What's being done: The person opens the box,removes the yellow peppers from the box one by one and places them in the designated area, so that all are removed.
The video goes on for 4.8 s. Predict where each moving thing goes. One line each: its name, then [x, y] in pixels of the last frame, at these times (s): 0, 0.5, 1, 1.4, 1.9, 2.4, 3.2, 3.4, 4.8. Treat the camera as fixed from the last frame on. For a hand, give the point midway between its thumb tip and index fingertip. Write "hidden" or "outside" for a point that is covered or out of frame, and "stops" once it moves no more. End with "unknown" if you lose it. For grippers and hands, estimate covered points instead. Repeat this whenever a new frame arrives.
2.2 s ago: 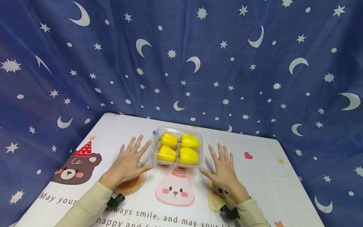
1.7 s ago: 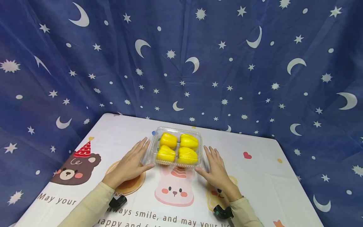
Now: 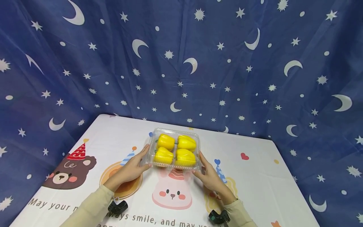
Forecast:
right hand: [195, 159] [195, 159] [195, 160] [195, 159] [196, 159] [196, 159] [197, 158] [197, 157] [200, 154]

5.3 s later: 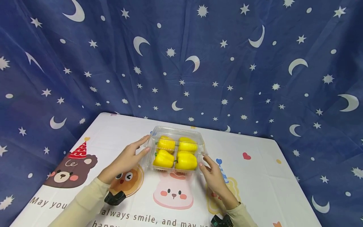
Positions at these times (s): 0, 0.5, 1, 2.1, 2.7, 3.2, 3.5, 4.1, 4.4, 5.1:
clear plastic box with hinged lid: [176, 148] [176, 147] [177, 145] stops
left hand: [150, 141] [150, 132] [150, 127] [154, 118] [155, 117] [156, 120] [156, 123] [155, 136] [153, 144] [152, 149]

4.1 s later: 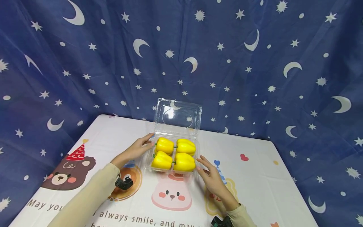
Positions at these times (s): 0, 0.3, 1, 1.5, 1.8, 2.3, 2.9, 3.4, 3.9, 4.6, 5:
left hand: [154, 138] [152, 145] [150, 150] [150, 152] stops
right hand: [196, 162] [196, 163] [197, 164] [197, 160] [195, 159] [190, 159] [184, 162] [183, 163] [183, 166] stops

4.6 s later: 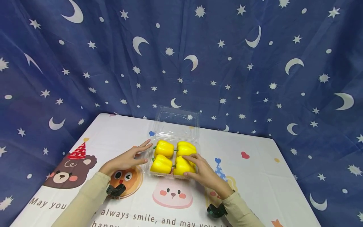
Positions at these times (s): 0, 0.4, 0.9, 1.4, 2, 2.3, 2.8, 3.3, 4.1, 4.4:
yellow bell pepper: [184, 166] [184, 166] [184, 166] [185, 165] [185, 163] [187, 161] [191, 159] [197, 156] [209, 153] [214, 152]
right hand: [182, 165] [182, 164] [182, 165] [182, 164] [183, 160] [186, 159] [190, 156] [196, 153] [209, 149] [213, 148]

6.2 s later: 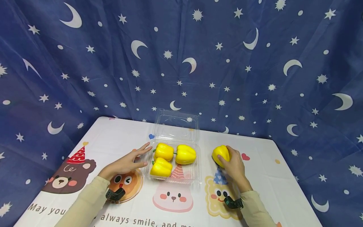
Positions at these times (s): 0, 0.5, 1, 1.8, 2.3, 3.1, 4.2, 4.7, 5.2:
right hand: [223, 151] [224, 153] [224, 155] [228, 152] [223, 150] [203, 153] [187, 153] [183, 155] [182, 156]

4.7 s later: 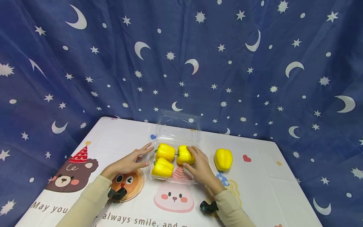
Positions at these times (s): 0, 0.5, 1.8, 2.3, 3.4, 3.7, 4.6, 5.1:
yellow bell pepper: [187, 155] [186, 157] [189, 156] [194, 154] [216, 154] [224, 155] [238, 154] [243, 156]
right hand: [184, 155] [184, 156] [188, 153] [193, 152] [216, 153] [225, 152] [240, 149] [246, 151]

